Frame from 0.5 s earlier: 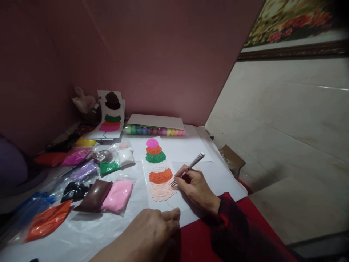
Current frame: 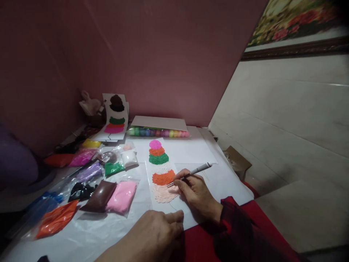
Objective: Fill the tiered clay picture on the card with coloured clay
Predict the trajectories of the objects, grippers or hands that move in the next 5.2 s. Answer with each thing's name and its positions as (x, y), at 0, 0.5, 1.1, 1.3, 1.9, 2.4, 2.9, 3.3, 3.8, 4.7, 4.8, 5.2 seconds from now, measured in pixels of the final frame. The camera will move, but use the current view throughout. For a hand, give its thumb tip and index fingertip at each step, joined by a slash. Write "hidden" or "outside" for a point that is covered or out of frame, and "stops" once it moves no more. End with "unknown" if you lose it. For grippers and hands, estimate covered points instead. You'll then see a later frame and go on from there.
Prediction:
small metal fork: (190, 174) (190, 179) (163, 168) (133, 174) (145, 176) (146, 176) (144, 176) (148, 179) (152, 184) (149, 180) (149, 180) (146, 176)
right hand: (176, 180)/(175, 185) (176, 184)/(172, 188) (174, 205)/(176, 204) (167, 234)/(175, 231) (166, 238)/(172, 232) stops

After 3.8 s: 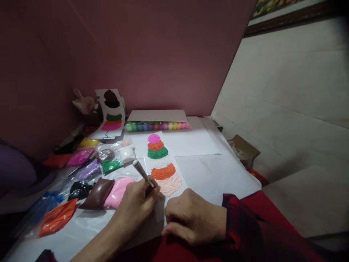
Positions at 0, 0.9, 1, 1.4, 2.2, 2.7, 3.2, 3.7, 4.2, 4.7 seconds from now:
small metal fork: (148, 180) (144, 177) (144, 177) (141, 173) (137, 171) (145, 176) (141, 171) (138, 169) stops
left hand: (159, 186)/(158, 195) (153, 182)/(151, 191) (154, 183)/(152, 193) (150, 180)/(149, 187) (148, 177)/(146, 184) (155, 181)/(153, 190) (150, 179)/(149, 185) (147, 176)/(147, 182) stops

